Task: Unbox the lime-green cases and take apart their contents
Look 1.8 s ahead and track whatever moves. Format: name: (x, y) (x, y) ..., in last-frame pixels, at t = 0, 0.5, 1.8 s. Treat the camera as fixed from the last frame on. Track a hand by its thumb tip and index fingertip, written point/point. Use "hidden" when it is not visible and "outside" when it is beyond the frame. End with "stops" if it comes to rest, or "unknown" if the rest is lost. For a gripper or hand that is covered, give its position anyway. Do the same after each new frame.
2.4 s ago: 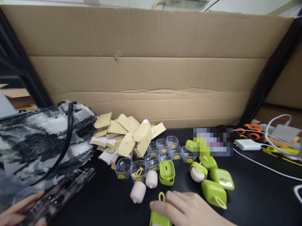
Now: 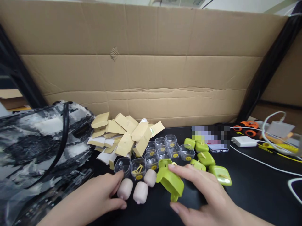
lime-green case shell: (171, 183) (164, 180) (179, 195)
yellow loop strap: (174, 164) (170, 168) (152, 180)
left hand: (122, 199)/(117, 195) (159, 187)/(160, 185) (146, 180)/(147, 182)
right hand: (177, 194)/(172, 170) (172, 201)/(168, 180) (182, 195)/(176, 191)

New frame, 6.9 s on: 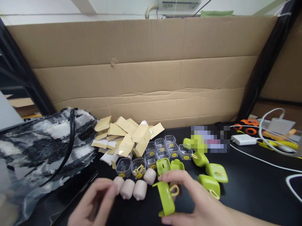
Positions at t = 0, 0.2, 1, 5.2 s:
lime-green case shell: (166, 198) (166, 192) (158, 191) (176, 164)
lime-green case shell: (217, 173) (217, 173) (217, 173) (194, 175)
yellow loop strap: (220, 175) (220, 175) (220, 175) (194, 173)
right hand: (165, 222)/(162, 184) (170, 213)/(167, 186) (169, 191)/(169, 197) (196, 197)/(190, 168)

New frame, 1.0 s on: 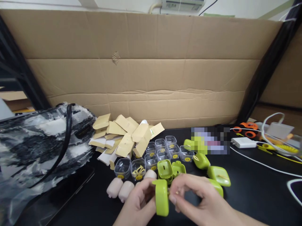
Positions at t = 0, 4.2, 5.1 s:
lime-green case shell: (161, 196) (180, 167) (180, 167)
lime-green case shell: (219, 176) (201, 181) (160, 197)
yellow loop strap: (222, 179) (201, 178) (181, 183)
left hand: (170, 195)/(169, 189) (158, 222)/(162, 201) unknown
right hand: (172, 196)/(172, 202) (205, 205)/(198, 173) (170, 225)/(161, 203)

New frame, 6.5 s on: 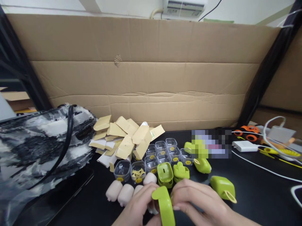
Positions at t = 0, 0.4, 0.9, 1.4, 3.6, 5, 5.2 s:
lime-green case shell: (165, 205) (172, 210) (195, 168) (196, 174) stops
lime-green case shell: (222, 188) (222, 188) (222, 188) (222, 188) (173, 221) (169, 194) (181, 174)
white capsule: hidden hidden hidden hidden (162, 224) (162, 212) (170, 223)
left hand: (163, 212)/(169, 204) (161, 213)/(169, 215) (135, 165)/(134, 166) (139, 170)/(141, 171) outside/(184, 206) (158, 219)/(165, 208) outside
right hand: (178, 204)/(173, 213) outside/(162, 214) (200, 172)/(206, 177) (203, 180)/(200, 169) outside/(160, 219) (172, 202)/(164, 186) (182, 185)/(177, 166)

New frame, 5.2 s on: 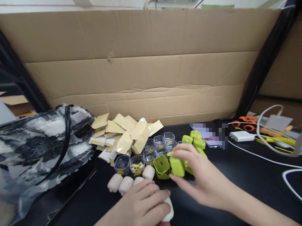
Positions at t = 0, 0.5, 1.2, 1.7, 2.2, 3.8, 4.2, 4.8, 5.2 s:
lime-green case shell: (177, 166) (174, 169) (169, 174) (160, 190) (164, 198) (206, 176) stops
lime-green case shell: (202, 154) (202, 154) (202, 154) (202, 154) (202, 154) (199, 153) (188, 149) (170, 194) (172, 197)
white capsule: (167, 209) (167, 189) stops
white capsule: hidden hidden hidden hidden hidden hidden (180, 152) (179, 166) (177, 175)
yellow loop strap: (192, 153) (192, 153) (192, 153) (192, 153) (192, 153) (193, 152) (197, 143) hidden hidden
left hand: (164, 218)/(170, 212) (159, 191)/(170, 185) (156, 192)/(166, 188) (159, 191)/(162, 180) (165, 201)/(164, 203) unknown
right hand: (176, 175)/(171, 158) (173, 181)/(170, 157) (170, 189)/(170, 168) (171, 192)/(168, 195) (174, 208)/(172, 215) (203, 158)/(197, 149) (199, 159)/(186, 144) (170, 207)/(159, 190) (170, 208)/(157, 198)

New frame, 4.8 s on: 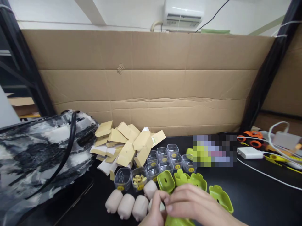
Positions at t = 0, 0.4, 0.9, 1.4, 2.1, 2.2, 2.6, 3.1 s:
lime-green case shell: (179, 220) (182, 225) (204, 163) (190, 172) (175, 199) (175, 201) (179, 215) (209, 160)
white capsule: (190, 186) (189, 198) (188, 216) (189, 203) stops
yellow loop strap: hidden hidden hidden (202, 167) (183, 197) (183, 198) (161, 182) (143, 169)
left hand: (167, 194)/(164, 206) (169, 203)/(168, 208) outside/(191, 201) (183, 202)/(188, 199) (185, 200)/(179, 196) (187, 203)/(181, 201) outside/(183, 214) (138, 169)/(140, 171)
right hand: outside/(168, 215) outside (199, 179)/(201, 151) (188, 187)/(192, 160) (188, 200)/(188, 206) (191, 205)/(185, 206) outside/(179, 212) (207, 166)/(214, 167)

